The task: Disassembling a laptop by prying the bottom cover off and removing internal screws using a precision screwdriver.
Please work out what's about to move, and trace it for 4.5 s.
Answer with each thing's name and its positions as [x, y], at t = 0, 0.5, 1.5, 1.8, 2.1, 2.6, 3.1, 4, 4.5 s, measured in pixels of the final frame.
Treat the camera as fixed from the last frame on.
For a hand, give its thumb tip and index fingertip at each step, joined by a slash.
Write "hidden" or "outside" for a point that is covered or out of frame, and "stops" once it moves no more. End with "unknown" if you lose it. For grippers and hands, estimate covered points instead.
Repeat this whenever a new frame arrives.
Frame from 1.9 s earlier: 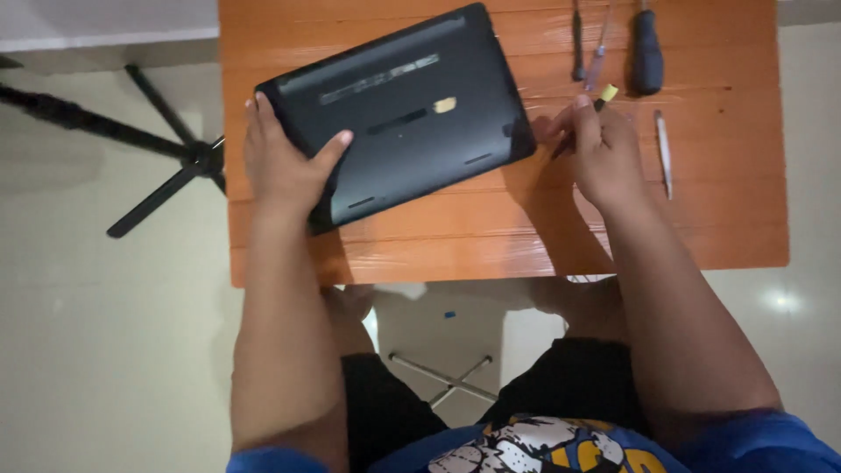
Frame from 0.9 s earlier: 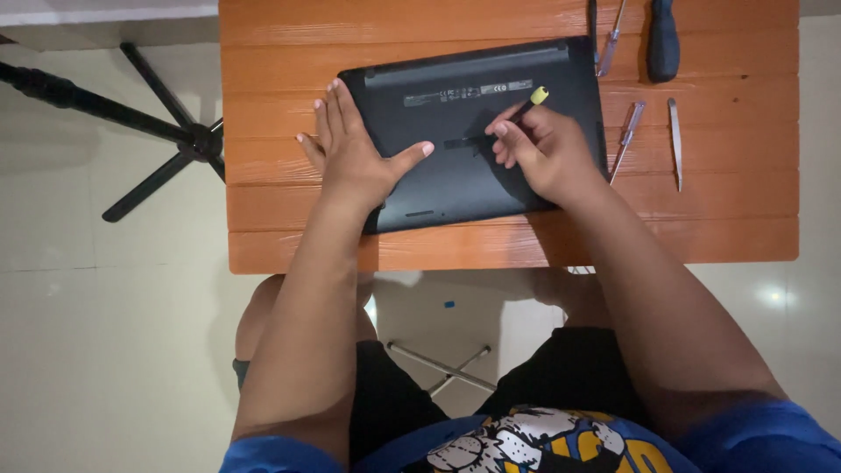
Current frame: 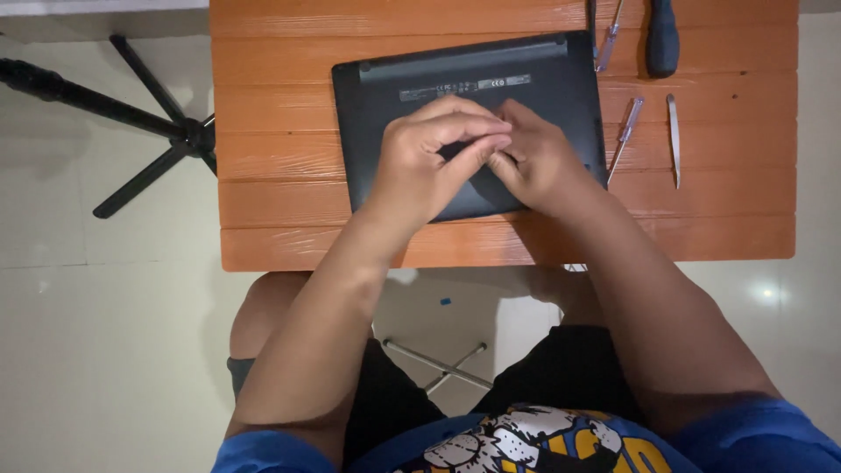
black precision screwdriver with yellow cap: [499, 134] [489, 136] [509, 112] [505, 116] [491, 131] stops
left hand: [508, 144]/[513, 132] [500, 144]/[500, 126] [447, 103]/[445, 78] [450, 108]/[449, 86] [477, 119]/[485, 89] [512, 141]/[508, 127] [510, 140]/[504, 130] [508, 144]/[504, 128] [502, 141]/[500, 129]
right hand: [486, 146]/[490, 157] [478, 137]/[493, 150] [494, 128]/[488, 125] [491, 132]/[482, 129] [480, 148]/[481, 145] [489, 137]/[512, 151] [481, 136]/[485, 145] [482, 140]/[497, 153] [482, 143]/[483, 154]

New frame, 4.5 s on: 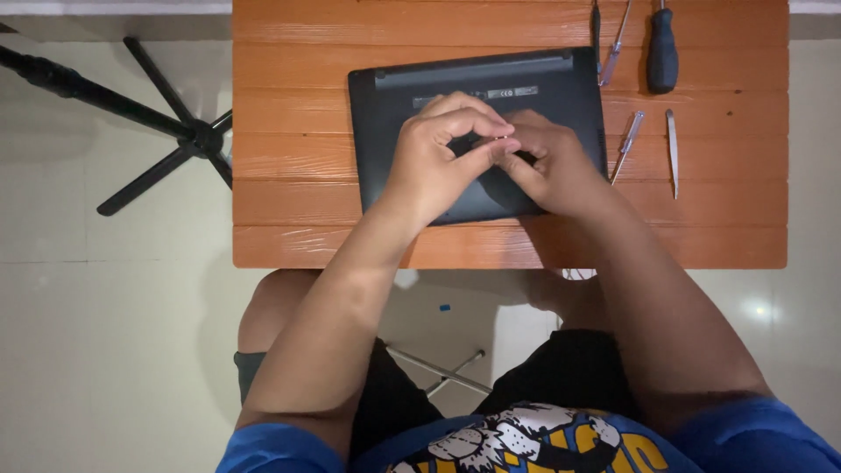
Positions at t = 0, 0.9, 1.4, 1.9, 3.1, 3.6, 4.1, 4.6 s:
black precision screwdriver with yellow cap: [499, 141] [508, 149] [500, 141] [505, 147] [452, 108] [421, 105] [401, 103] [402, 104]
left hand: [512, 146]/[511, 134] [522, 156]/[522, 142] [512, 144]/[511, 132] [519, 153]/[510, 140] [450, 90]/[441, 84] [404, 81]/[398, 73] [368, 94]/[369, 96] [377, 96]/[373, 95]
right hand: [491, 148]/[492, 158] [486, 155]/[495, 165] [484, 155]/[492, 158] [487, 156]/[498, 144] [481, 159]/[481, 160] [473, 162]/[483, 161] [780, 97]/[770, 97] [745, 106]/[723, 104]

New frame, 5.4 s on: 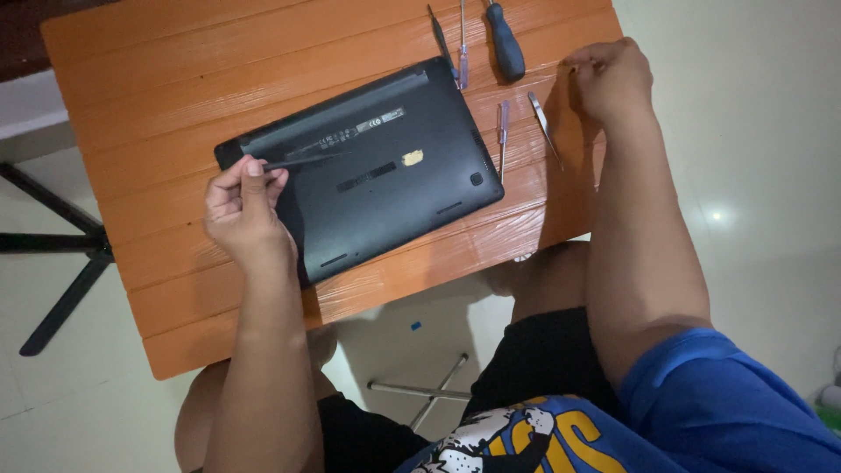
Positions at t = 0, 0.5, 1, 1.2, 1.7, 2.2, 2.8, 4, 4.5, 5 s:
black precision screwdriver with yellow cap: [282, 164] [283, 163] [283, 164] [283, 164] [285, 163] [289, 163] [300, 156] [321, 155] [393, 129] [599, 132]
left hand: [250, 165]/[248, 162] [251, 164]/[249, 161] [250, 163]/[247, 161] [255, 162]/[250, 162] [256, 162]/[251, 162] [260, 161]/[253, 162] [282, 161]/[275, 161] [308, 153]/[303, 149] [324, 171]/[301, 141] [392, 200]/[351, 151]
right hand: [592, 60]/[568, 64] [585, 63]/[566, 58] [582, 64]/[563, 68] [596, 58]/[574, 60] [586, 66]/[564, 69] [580, 71]/[554, 73] [530, 68]/[509, 38] [385, 186]/[370, 144] [415, 141]/[412, 143] [609, 151]/[610, 142]

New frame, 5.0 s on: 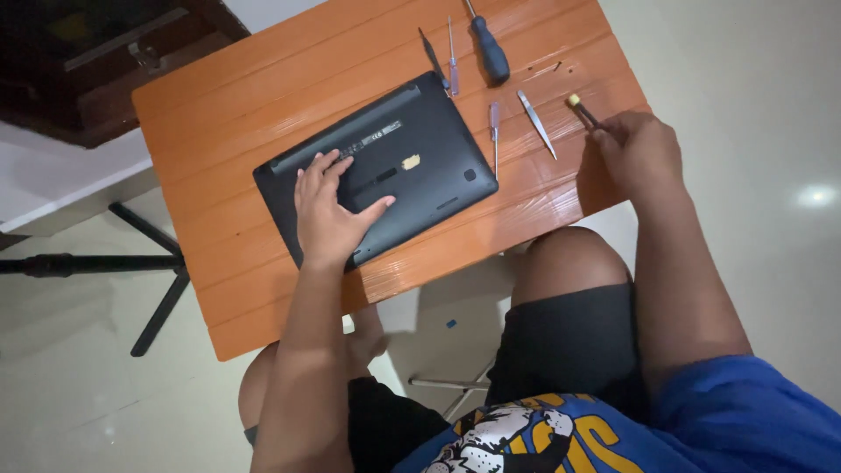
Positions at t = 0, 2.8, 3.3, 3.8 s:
right hand: [599, 135]/[601, 126] [395, 201]/[392, 190] [405, 204]/[406, 205] [407, 242]/[395, 193]

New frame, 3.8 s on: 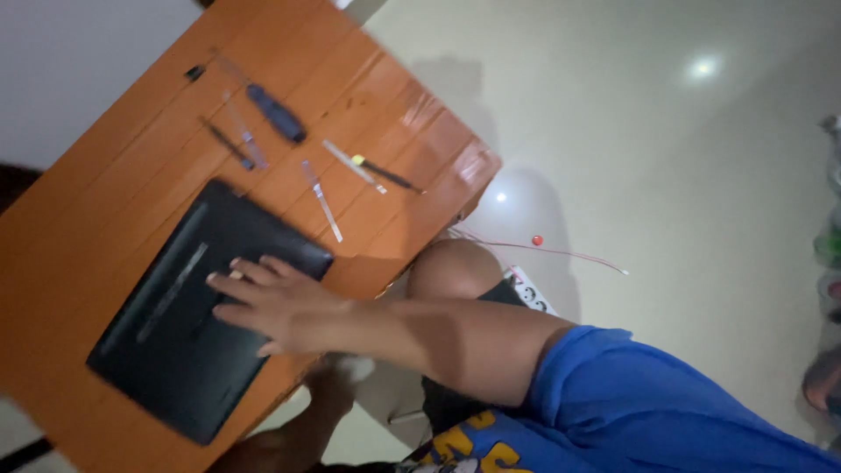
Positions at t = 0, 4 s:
left hand: [163, 440]/[124, 436] [163, 464]/outside
right hand: [267, 349]/[226, 313] [463, 121]/[443, 114]

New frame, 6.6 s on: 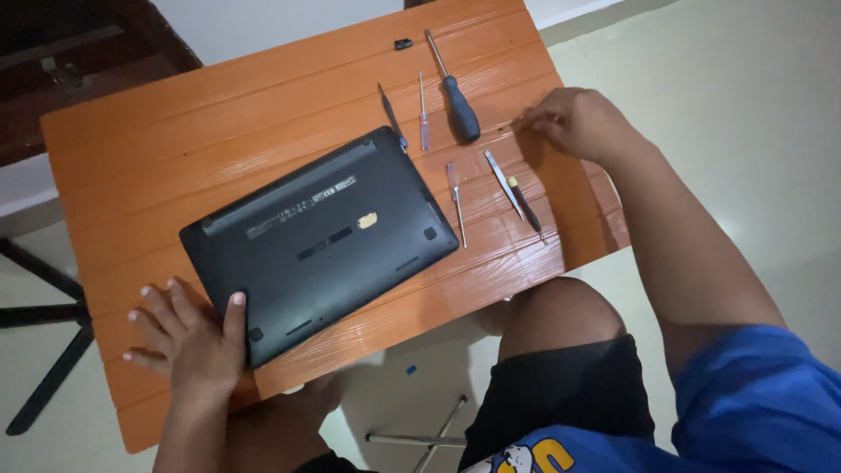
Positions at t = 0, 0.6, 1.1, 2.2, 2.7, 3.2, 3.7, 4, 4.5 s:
black laptop: [319, 243] [319, 243] [319, 243] [319, 243] [319, 243] [319, 243] [323, 233] [334, 234] [324, 231]
left hand: [236, 292]/[168, 281] [233, 289]/[164, 279] [233, 290]/[164, 279] [230, 298]/[161, 285] [22, 467]/[4, 399] outside [210, 259]/[210, 253] [212, 254]/[221, 247] [204, 265]/[217, 258]
right hand: [541, 121]/[522, 126] [534, 135]/[533, 137] [520, 122]/[513, 117] [632, 160]/[648, 167] unknown

